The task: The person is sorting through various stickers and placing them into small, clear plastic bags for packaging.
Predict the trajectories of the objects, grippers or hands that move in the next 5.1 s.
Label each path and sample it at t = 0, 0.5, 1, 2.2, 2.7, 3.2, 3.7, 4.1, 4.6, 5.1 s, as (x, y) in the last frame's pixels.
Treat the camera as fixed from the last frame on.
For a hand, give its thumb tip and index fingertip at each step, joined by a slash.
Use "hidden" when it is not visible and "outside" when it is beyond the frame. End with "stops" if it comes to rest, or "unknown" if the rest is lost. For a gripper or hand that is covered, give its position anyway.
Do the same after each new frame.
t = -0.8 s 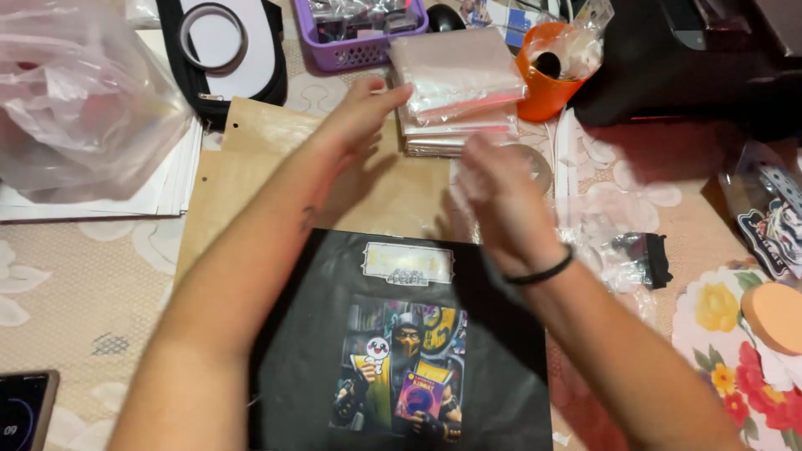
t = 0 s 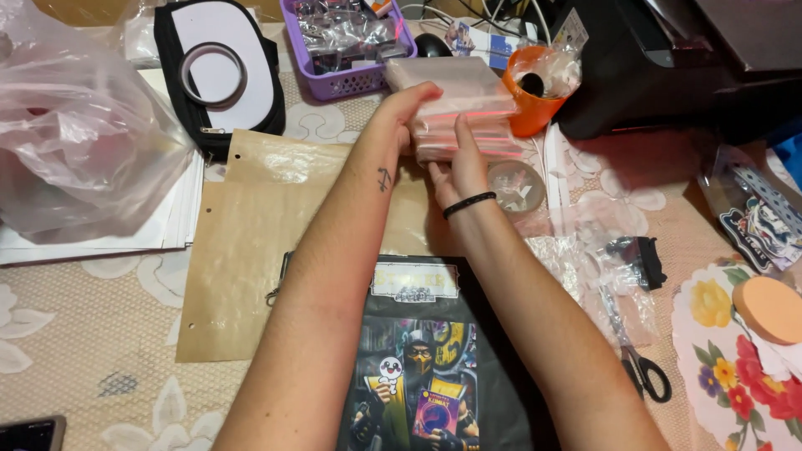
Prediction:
first bunch of clear plastic bags with red strips: (451, 90) (462, 94) (471, 99) (498, 102) (676, 161) (686, 181) (686, 181) hidden hidden hidden
second bunch of clear plastic bags with red strips: hidden hidden hidden hidden (481, 105) (470, 101) (543, 133) (696, 159) (678, 178) (678, 178)
third bunch of clear plastic bags with red strips: hidden hidden hidden hidden hidden hidden hidden (480, 98) (460, 102) (445, 95)
left hand: (446, 92)/(433, 103) (463, 97)/(425, 109) (445, 111)/(416, 107) (402, 84)/(429, 113) (434, 120)/(406, 122) (440, 122)/(433, 127) (515, 147)/(495, 148) (504, 147)/(505, 143) (420, 92)/(401, 112) (422, 108)/(399, 102)
right hand: (459, 90)/(458, 125) (481, 85)/(461, 126) (439, 114)/(455, 138) (481, 113)/(486, 107) (658, 170)/(670, 173) (579, 141)/(584, 129) (552, 129)/(522, 124) (706, 160)/(692, 151) (640, 130)/(678, 115) (477, 97)/(488, 107)

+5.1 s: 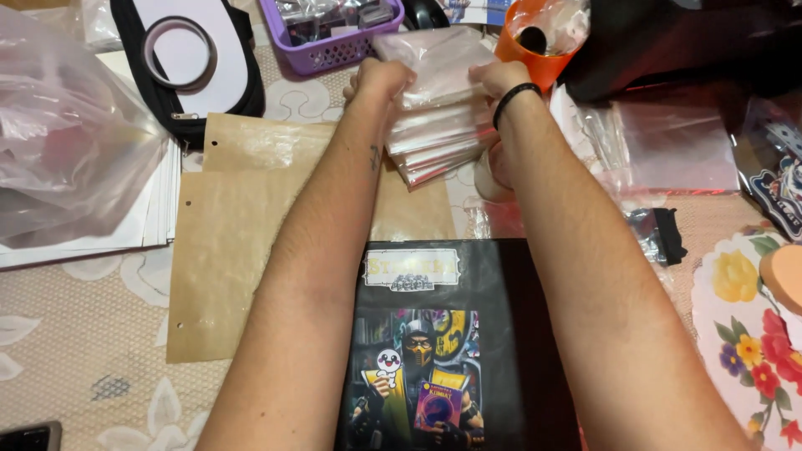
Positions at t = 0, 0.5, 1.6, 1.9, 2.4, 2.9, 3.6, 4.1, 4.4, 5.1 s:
third bunch of clear plastic bags with red strips: (434, 66) (496, 59) (710, 161) (710, 161) (710, 161) (710, 161) hidden hidden hidden hidden
thick stack of clear plastic bags with red strips: (436, 138) (436, 138) (436, 138) (436, 122) (449, 121) (421, 104) (725, 146) (730, 149) (753, 192) (753, 192)
left hand: (407, 82)/(383, 77) (452, 64)/(423, 40) (383, 107)/(383, 117) (389, 91)/(393, 116) (426, 105)/(421, 104) (404, 107)/(376, 106) (690, 133)/(654, 122) (661, 152)/(640, 100) (480, 223)/(472, 169) (286, 403)/(256, 333)
right hand: (470, 66)/(484, 77) (539, 45)/(524, 52) (680, 99)/(761, 68) (447, 108)/(484, 105) (457, 100)/(499, 104) (443, 94)/(468, 94) (747, 147)/(750, 155) (746, 145)/outside (644, 259)/(672, 238) (573, 334)/(592, 289)

